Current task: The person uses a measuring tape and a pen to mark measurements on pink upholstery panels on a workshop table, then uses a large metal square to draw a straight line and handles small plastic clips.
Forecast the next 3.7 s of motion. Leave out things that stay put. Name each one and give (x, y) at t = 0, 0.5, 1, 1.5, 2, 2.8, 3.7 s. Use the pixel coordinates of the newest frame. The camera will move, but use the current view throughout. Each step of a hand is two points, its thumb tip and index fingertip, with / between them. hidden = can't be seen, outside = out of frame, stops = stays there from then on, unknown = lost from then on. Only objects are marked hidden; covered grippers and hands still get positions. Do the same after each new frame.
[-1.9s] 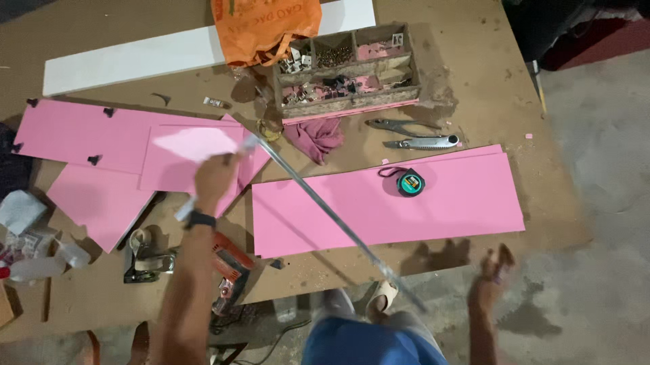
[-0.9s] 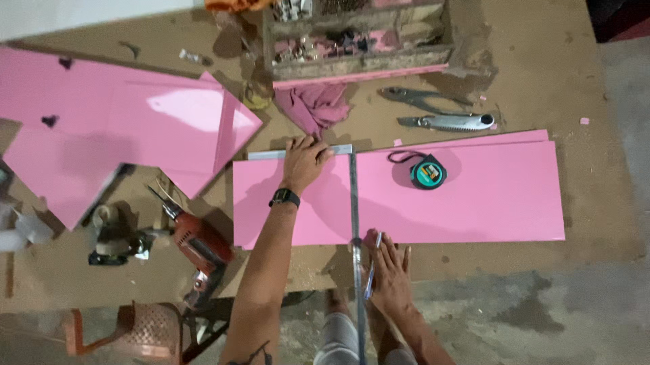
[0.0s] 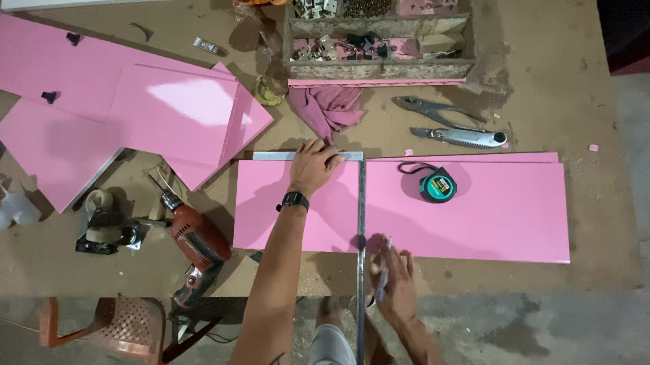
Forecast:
blue ballpoint pen: (384, 274) (397, 183) (392, 175) (386, 172) (391, 165) (400, 217) (394, 245)
right hand: (379, 266)/(385, 241) (384, 173)/(379, 170) (380, 167)/(375, 167) (374, 165)/(375, 162) (377, 164)/(379, 163) (382, 215)/(386, 221) (377, 242)/(374, 243)

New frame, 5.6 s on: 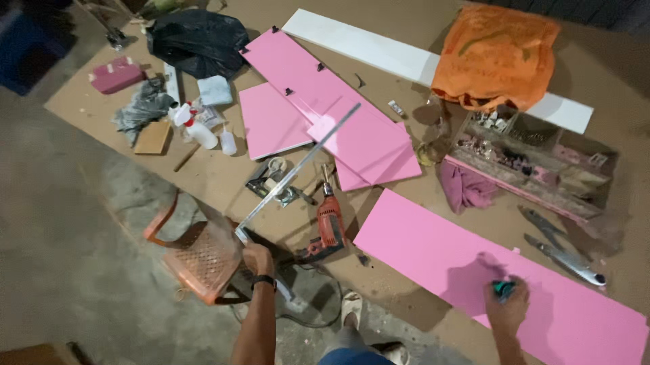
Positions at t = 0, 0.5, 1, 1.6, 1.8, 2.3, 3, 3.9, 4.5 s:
large metal L-square: (280, 189) (297, 144) stops
blue ballpoint pen: hidden hidden (408, 297) (526, 348) (521, 347) (516, 346) (512, 338) (507, 337) (500, 332)
teal and black tape measure: (502, 290) (450, 316) (395, 302) (524, 341) (519, 343) (521, 342) (519, 331) (517, 330) (512, 327)
left hand: (246, 241)/(263, 247) (281, 213)/(275, 203) (390, 294)/(389, 297) (352, 232)/(354, 230) (355, 232)/(353, 225) (418, 293)/(424, 269) (414, 283)/(423, 266) (406, 289)/(410, 260) (405, 288)/(407, 258)
right hand: (492, 284)/(512, 277) (468, 311)/(455, 299) (387, 307)/(402, 275) (509, 345)/(514, 326) (504, 342)/(510, 325) (507, 341)/(514, 325) (508, 323)/(515, 323) (507, 326)/(513, 325) (498, 322)/(507, 322)

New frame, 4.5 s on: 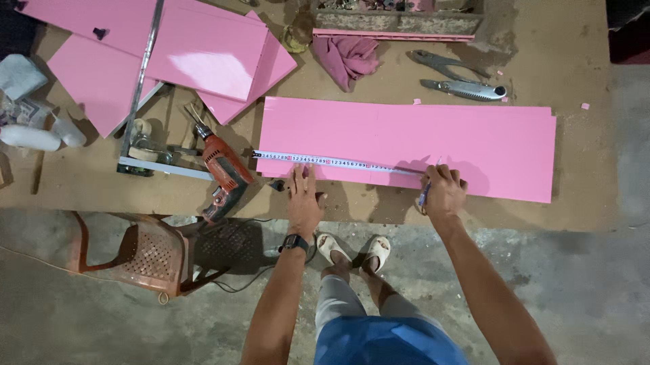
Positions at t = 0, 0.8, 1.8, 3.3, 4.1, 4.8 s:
blue ballpoint pen: (427, 189) (431, 193) (436, 187) (432, 187) (426, 191) (437, 126)
teal and black tape measure: (431, 179) (433, 181) (439, 177) (435, 177) (431, 177) (441, 119)
left hand: (325, 193)/(311, 164) (327, 196)/(311, 167) (324, 191)/(310, 164) (311, 193)/(310, 163) stops
right hand: (423, 181)/(430, 177) (431, 182)/(432, 177) (434, 175)/(437, 170) (426, 182)/(434, 175) (428, 174)/(435, 176) (433, 118)/(436, 117)

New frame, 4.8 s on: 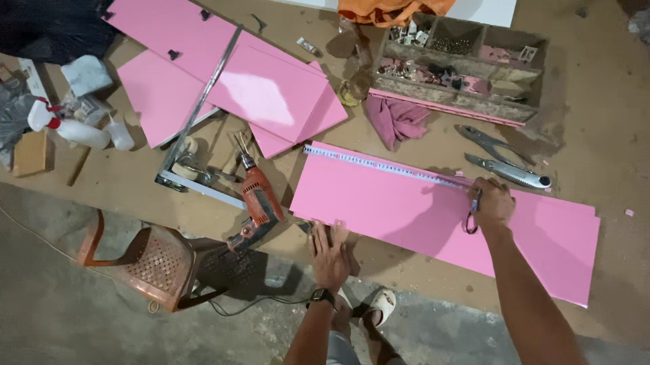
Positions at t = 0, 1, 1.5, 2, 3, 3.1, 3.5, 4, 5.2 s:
blue ballpoint pen: (476, 200) (474, 199) (475, 202) (477, 202) (478, 204) (479, 204) (477, 202) (433, 144) (442, 129)
teal and black tape measure: (481, 194) (481, 190) (481, 193) (482, 190) (480, 188) (482, 189) (483, 191) (446, 156) (419, 144)
left hand: (344, 245)/(338, 221) (343, 245)/(338, 222) (345, 244)/(336, 223) (344, 237)/(336, 215) (355, 174)/(339, 151) (355, 173)/(339, 151) (329, 183)/(317, 157) (195, 201)/(182, 206) (283, 182)/(265, 171)
right hand: (473, 191)/(477, 191) (472, 191)/(476, 190) (473, 193)/(477, 189) (479, 197)/(478, 189) (478, 197)/(479, 193) (478, 197)/(480, 192) (474, 192)/(474, 185) (442, 153)/(448, 152) (466, 159)/(480, 148)

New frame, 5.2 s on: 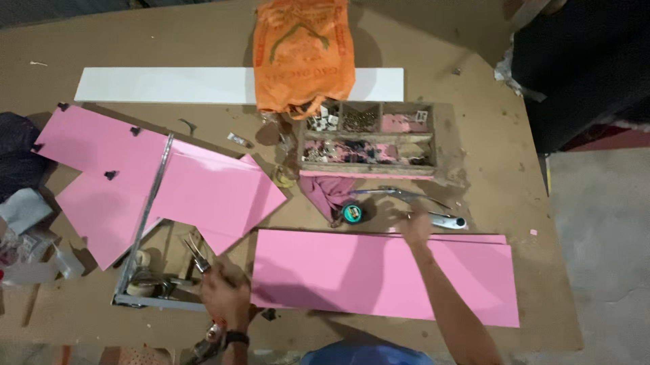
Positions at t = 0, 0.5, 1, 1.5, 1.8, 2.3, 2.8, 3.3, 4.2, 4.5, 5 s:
silver and black utility knife: (442, 221) (418, 220) (410, 218) (441, 256) (406, 316) outside outside outside (394, 354) (391, 347) (376, 334)
small black plastic clip: hidden hidden (362, 151) (363, 192) (362, 255) (337, 297) (328, 310) (322, 296) (339, 290) (338, 294) (337, 300)
left hand: (239, 277)/(220, 270) (355, 172)/(355, 161) (372, 155)/(361, 155) (359, 194)/(359, 189) (359, 258)/(354, 255) (334, 303)/(336, 297) (333, 315)/(323, 307) (327, 302)/(316, 288) (340, 297)/(336, 283) (338, 300)/(336, 286) (341, 308)/(334, 291)
right hand: (397, 213)/(407, 201) (436, 234)/(426, 212) (430, 238)/(422, 218) (450, 232)/(424, 241) (405, 282)/(383, 263) (383, 336)/(345, 313) (378, 329)/(350, 313) (369, 348)/(330, 291) (372, 325)/(340, 275) (373, 332)/(340, 280) (361, 320)/(338, 286)

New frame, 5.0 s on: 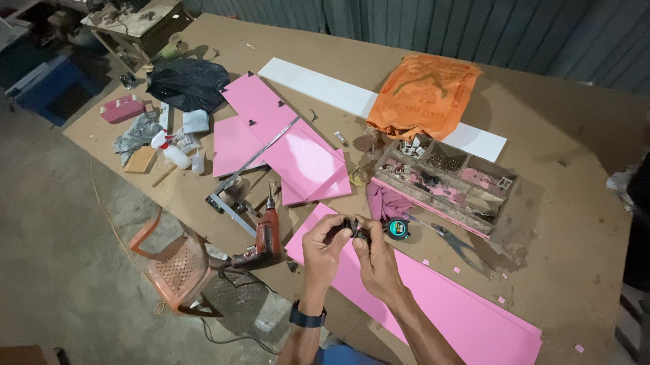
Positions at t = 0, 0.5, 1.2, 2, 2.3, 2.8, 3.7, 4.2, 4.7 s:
silver and black utility knife: (364, 248) (368, 238) (361, 264) (349, 267) (347, 267) (345, 265) (345, 263) (350, 258) (401, 239)
small black plastic clip: (350, 224) (353, 226) (339, 213) (330, 215) (330, 216) (330, 217) (333, 219) (337, 219) (316, 225)
left hand: (350, 228)/(351, 220) (355, 230)/(355, 223) (335, 218)/(336, 212) (326, 216)/(329, 211) (326, 219)/(328, 214) (326, 222)/(328, 219) (331, 222)/(334, 221) (332, 221)/(336, 221) (315, 226)/(319, 218)
right hand: (358, 241)/(355, 223) (367, 231)/(362, 230) (359, 225)/(341, 222) (340, 229)/(335, 207) (340, 227)/(334, 213) (337, 227)/(331, 214) (339, 225)/(333, 219) (345, 222)/(338, 229) (398, 241)/(400, 226)

